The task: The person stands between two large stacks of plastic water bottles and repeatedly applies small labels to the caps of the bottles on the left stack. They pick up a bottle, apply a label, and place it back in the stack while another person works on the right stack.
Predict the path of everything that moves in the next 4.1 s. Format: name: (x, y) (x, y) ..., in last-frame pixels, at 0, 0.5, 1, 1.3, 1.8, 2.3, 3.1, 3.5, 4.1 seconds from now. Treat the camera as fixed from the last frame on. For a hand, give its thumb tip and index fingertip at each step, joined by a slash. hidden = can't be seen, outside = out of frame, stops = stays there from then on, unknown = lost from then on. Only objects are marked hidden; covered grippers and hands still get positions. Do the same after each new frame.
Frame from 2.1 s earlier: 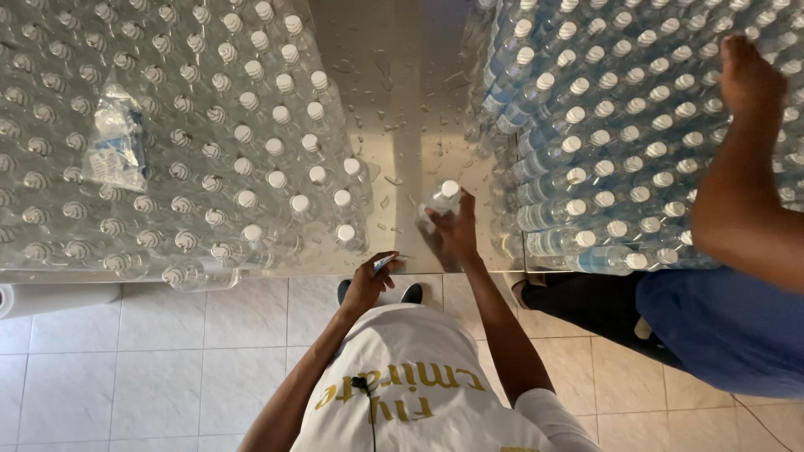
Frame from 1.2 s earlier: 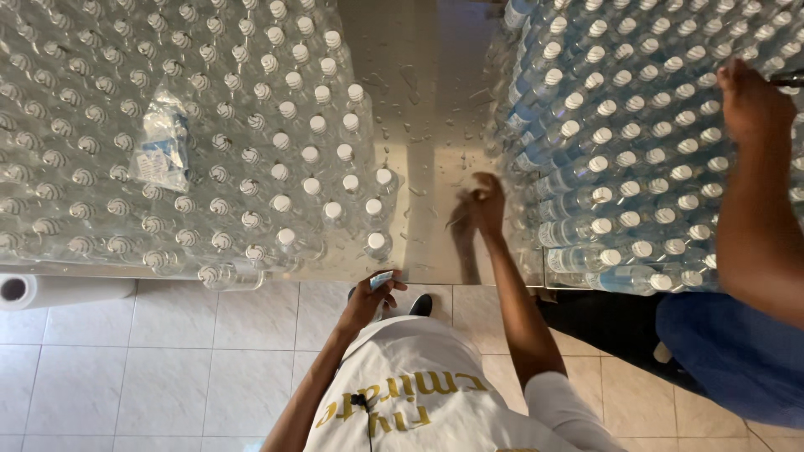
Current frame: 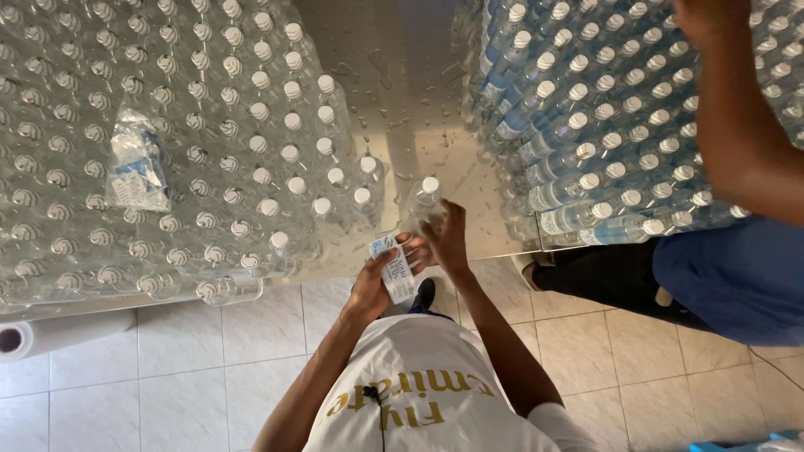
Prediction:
bunch of blue and white labels: (394, 269) (406, 259) (403, 267) (405, 263) (413, 248) (392, 170) (401, 194) (400, 195) (368, 258)
blue and white label sleeve: hidden hidden (431, 260) (438, 260) (442, 260) (436, 175) (424, 189) (423, 192) (418, 203)
left hand: (396, 248)/(409, 235) (404, 237)/(413, 225) (395, 234)/(410, 233) (398, 226)/(414, 228) (432, 262)/(434, 244) (416, 171)/(414, 157) (411, 203)/(414, 176) (406, 205)/(408, 178) (375, 266)/(371, 242)
right hand: (420, 223)/(439, 202) (415, 256)/(427, 245) (435, 254)/(436, 249) (445, 259)/(445, 247) (447, 251)/(442, 244) (459, 171)/(457, 175) (436, 202)/(430, 190) (426, 210)/(422, 154) (424, 219)/(423, 169)

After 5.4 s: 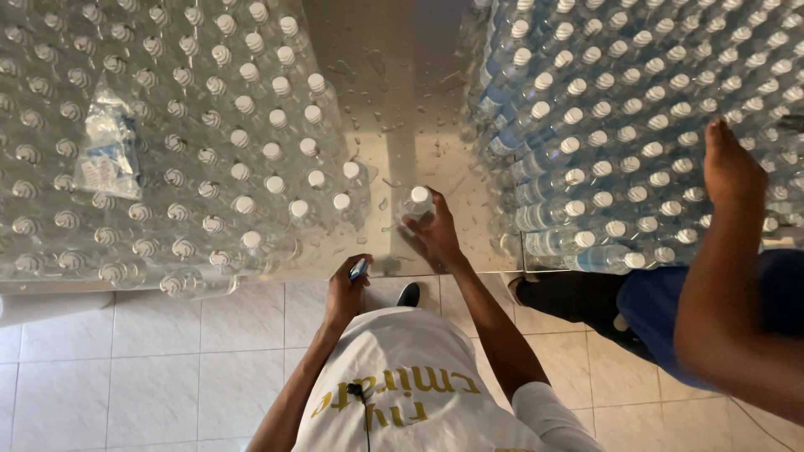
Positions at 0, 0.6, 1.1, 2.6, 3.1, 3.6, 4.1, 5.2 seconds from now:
clear water bottle with white cap: (416, 205) (518, 152) stops
clear water bottle with white cap: (344, 208) (344, 208) (368, 217) (431, 218) stops
bunch of blue and white labels: (358, 269) (353, 279) (356, 280) (396, 261) (399, 187) (402, 184) (406, 178) (407, 202)
blue and white label sleeve: (412, 213) (502, 163) stops
blue and white label sleeve: hidden hidden hidden (427, 252) (432, 199) (440, 190) (444, 182) (432, 212)
left hand: (361, 279)/(369, 258) (361, 266)/(369, 257) (352, 250)/(371, 250) (417, 259)/(413, 261) (423, 197)/(425, 180) (421, 186)/(422, 177) (421, 178)/(425, 166) (422, 202)/(429, 192)
right hand: (401, 222)/(423, 189) (433, 203)/(451, 185) (355, 233)/(377, 209) (435, 246)/(436, 233) (460, 203)/(458, 204) (465, 187)/(462, 192) (472, 182)/(467, 183) (432, 231)/(449, 176)

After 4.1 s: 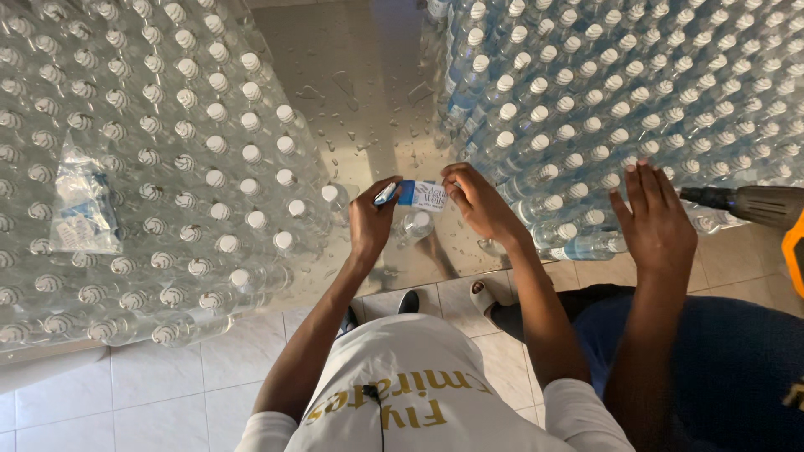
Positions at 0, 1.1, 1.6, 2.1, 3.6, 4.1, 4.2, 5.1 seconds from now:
clear water bottle with white cap: (417, 227) (418, 226) (414, 226) (414, 226) (490, 183) stops
clear water bottle with white cap: (334, 202) (334, 202) (334, 202) (334, 202) (334, 202) (375, 228) (382, 234) (375, 243)
bunch of blue and white labels: (386, 193) (390, 216) (359, 240) (348, 259) (338, 280) (337, 292) (347, 286) (361, 293)
blue and white label sleeve: (422, 195) (415, 224) (407, 232) (406, 233) (476, 193) stops
left hand: (400, 192)/(403, 179) (405, 213)/(410, 203) (370, 235)/(376, 229) (360, 256)/(364, 248) (350, 277)/(354, 270) (335, 272)/(347, 254) (344, 267)/(357, 249) (363, 272)/(375, 269)
right hand: (450, 188)/(445, 190) (418, 242)/(427, 186) (412, 247)/(415, 200) (406, 249)/(415, 217) (360, 231)/(360, 198) (365, 247)/(382, 215) (369, 254)/(394, 215) (387, 276)/(387, 266)

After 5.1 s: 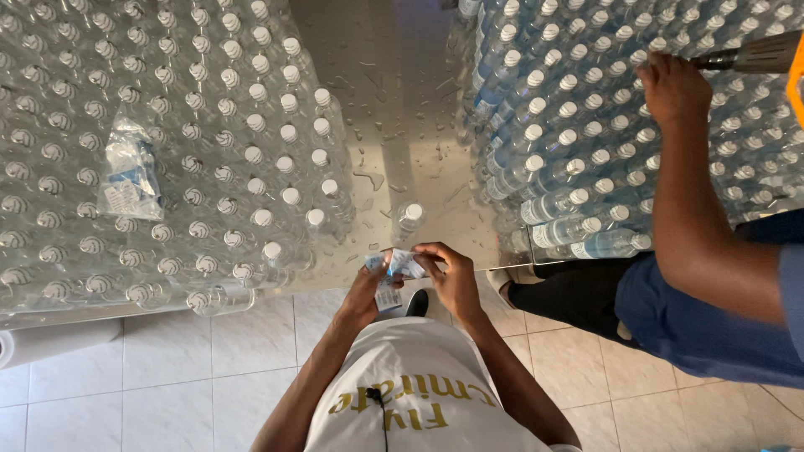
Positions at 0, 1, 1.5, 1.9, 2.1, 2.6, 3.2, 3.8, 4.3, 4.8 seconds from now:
clear water bottle with white cap: (410, 221) (410, 221) (410, 221) (410, 216) (410, 217) (407, 219) (408, 219) (411, 218) (418, 218) (516, 199)
bunch of blue and white labels: (383, 276) (373, 194) (375, 211) (376, 208) (372, 212) (356, 235) (370, 227) (390, 218) (378, 221) (361, 253)
blue and white label sleeve: (406, 264) (410, 198) (409, 213) (406, 213) (407, 215) (403, 224) (404, 225) (410, 224) (416, 225) (504, 205)
left hand: (387, 255)/(398, 254) (396, 187)/(398, 186) (396, 207)/(396, 204) (396, 203)/(397, 197) (390, 208)/(393, 203) (372, 228)/(378, 226) (390, 221)/(389, 214) (419, 219)/(409, 199) (410, 222)/(398, 200) (381, 251)/(375, 239)
right hand: (413, 258)/(413, 248) (426, 197)/(430, 196) (418, 220)/(421, 217) (411, 233)/(407, 189) (410, 235)/(404, 182) (399, 243)/(403, 191) (395, 244)/(403, 199) (394, 242)/(402, 202) (403, 234)/(417, 198) (493, 208)/(545, 201)

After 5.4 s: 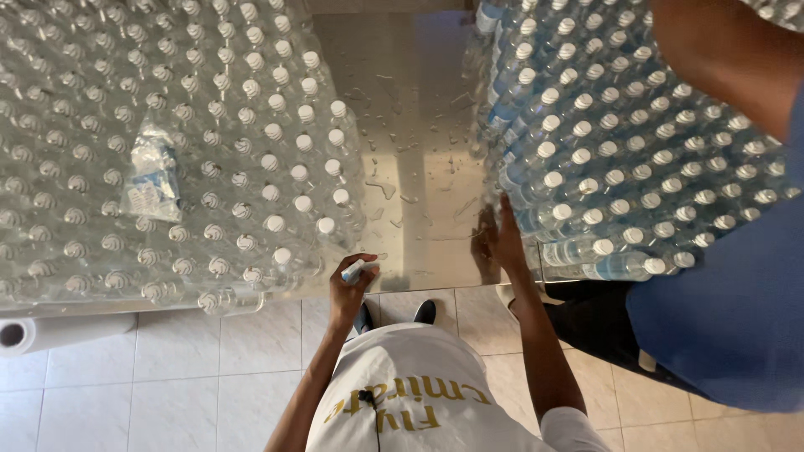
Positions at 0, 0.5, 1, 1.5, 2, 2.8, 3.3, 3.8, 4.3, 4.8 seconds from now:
clear water bottle with white cap: (345, 205) (344, 205) (420, 227) (420, 233) (420, 233) (420, 233) (420, 233) (424, 227) stops
bunch of blue and white labels: (356, 270) (349, 296) (379, 285) (398, 282) (386, 280) (382, 223) (388, 215) (395, 221) (382, 224) (376, 234)
blue and white label sleeve: hidden hidden hidden hidden (404, 273) (423, 230) (422, 218) (420, 225) (420, 229) (417, 233)
left hand: (375, 268)/(372, 257) (346, 277)/(357, 261) (380, 263)/(388, 248) (399, 256)/(408, 244) (387, 254)/(398, 246) (413, 226)/(407, 216) (411, 212)/(409, 207) (413, 219)/(418, 208) (393, 222)/(401, 213) (391, 230)/(396, 222)
right hand: (484, 223)/(503, 192) (353, 231)/(354, 198) (413, 252)/(431, 218) (403, 274)/(411, 266) (411, 278)/(413, 275) (439, 239)/(439, 233) (434, 223)/(438, 222) (429, 241)/(420, 208) (417, 248)/(425, 192) (412, 249)/(423, 202)

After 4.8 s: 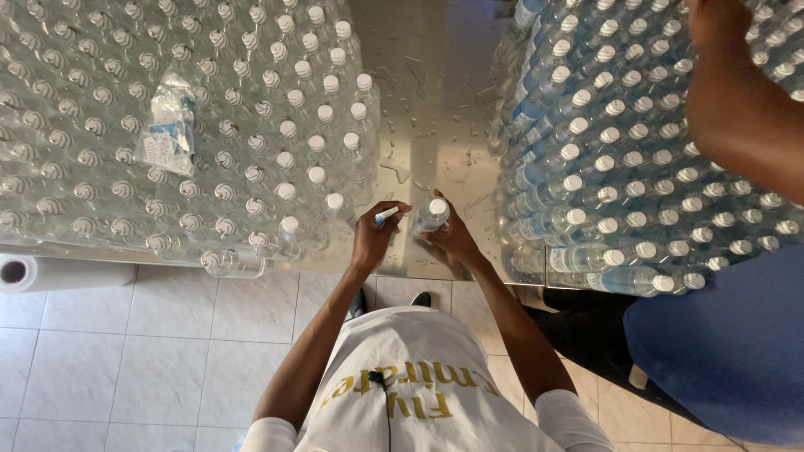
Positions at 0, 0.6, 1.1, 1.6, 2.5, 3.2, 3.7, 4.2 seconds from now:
clear water bottle with white cap: (431, 215) (432, 215) (433, 216) (434, 215) (518, 249) (557, 251) stops
clear water bottle with white cap: (338, 208) (338, 208) (338, 208) (338, 208) (338, 208) (338, 208) (382, 221) (432, 220)
bunch of blue and white labels: (386, 215) (407, 212) (412, 212) (412, 212) (422, 219) (372, 276) (363, 278) (394, 267)
blue and white label sleeve: (426, 221) (428, 222) (430, 223) (431, 223) (504, 251) (536, 252) stops
left hand: (401, 213)/(407, 206) (434, 222)/(429, 200) (435, 220)/(431, 198) (437, 221)/(432, 197) (439, 221)/(444, 204) (377, 257)/(388, 245) (354, 251)/(376, 245) (403, 245)/(410, 235)
right hand: (419, 236)/(436, 190) (411, 234)/(431, 197) (412, 235)/(435, 197) (421, 236)/(449, 194) (496, 251)/(538, 240) (396, 246)/(416, 219) (403, 203)/(383, 228) (409, 272)/(423, 260)

